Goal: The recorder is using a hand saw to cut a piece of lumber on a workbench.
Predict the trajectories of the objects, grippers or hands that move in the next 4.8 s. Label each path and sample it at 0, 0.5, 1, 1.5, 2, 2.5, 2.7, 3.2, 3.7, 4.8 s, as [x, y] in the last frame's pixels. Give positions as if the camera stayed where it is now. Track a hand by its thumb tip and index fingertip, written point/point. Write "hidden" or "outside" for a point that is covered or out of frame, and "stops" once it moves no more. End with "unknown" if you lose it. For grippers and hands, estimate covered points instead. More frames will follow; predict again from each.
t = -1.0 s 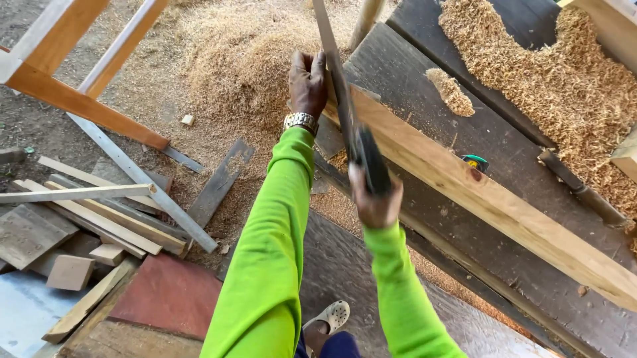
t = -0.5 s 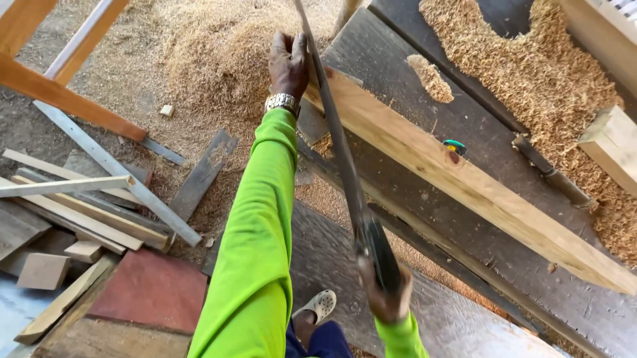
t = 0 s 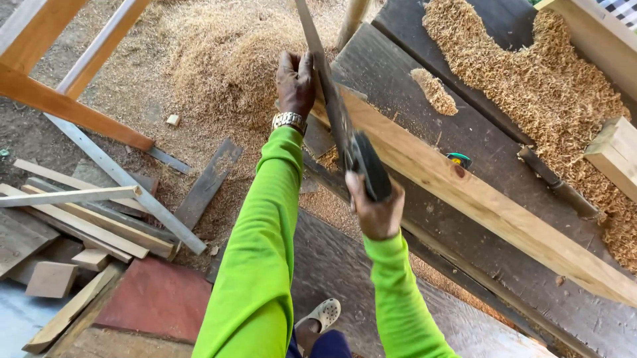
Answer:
hand saw with dark handle: [338, 109] [333, 109] [355, 189] [329, 94] [345, 153] [331, 106] [322, 63] [360, 213] [324, 80] [338, 132]
right hand: [350, 181]/[353, 186] [342, 182]/[346, 169] [375, 284]/[377, 283] [345, 164]/[348, 164] [366, 243]/[366, 238] [346, 182]/[349, 172] [332, 126]/[337, 132] [380, 302]/[383, 290] [339, 150]/[343, 151] [354, 217]/[356, 208]

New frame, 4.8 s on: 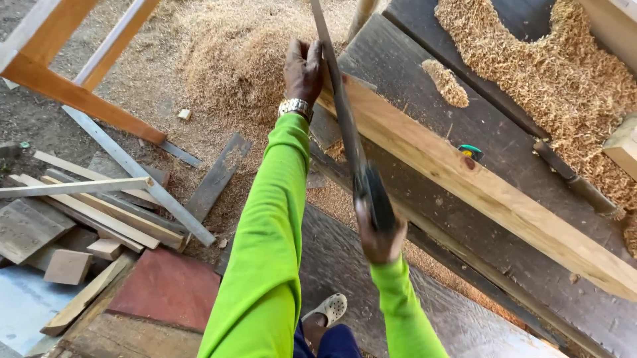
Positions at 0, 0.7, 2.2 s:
hand saw with dark handle: [346, 119] [333, 62] [359, 176]
right hand: [360, 206]/[363, 197] [343, 130]/[346, 133] [378, 271]/[382, 257]

